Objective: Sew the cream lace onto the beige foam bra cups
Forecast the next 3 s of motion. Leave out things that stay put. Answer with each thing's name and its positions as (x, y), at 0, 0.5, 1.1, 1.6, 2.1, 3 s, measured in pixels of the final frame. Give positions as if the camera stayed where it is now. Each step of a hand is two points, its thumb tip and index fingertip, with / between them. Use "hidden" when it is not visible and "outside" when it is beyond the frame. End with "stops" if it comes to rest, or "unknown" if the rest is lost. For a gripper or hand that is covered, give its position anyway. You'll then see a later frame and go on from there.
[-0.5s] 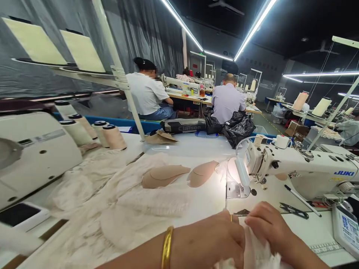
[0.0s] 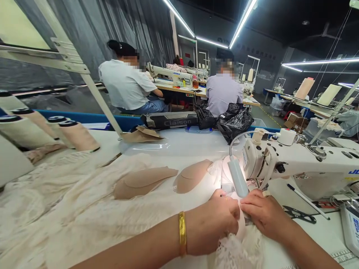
beige foam bra cup with cream lace: (242, 232) (243, 227) (241, 222) (238, 217) (239, 207) (233, 198)
left hand: (220, 241)/(224, 246) (218, 234)/(227, 239) (214, 229)/(226, 233) (213, 218)/(224, 221) (215, 210)/(222, 211) (225, 212)/(229, 204)

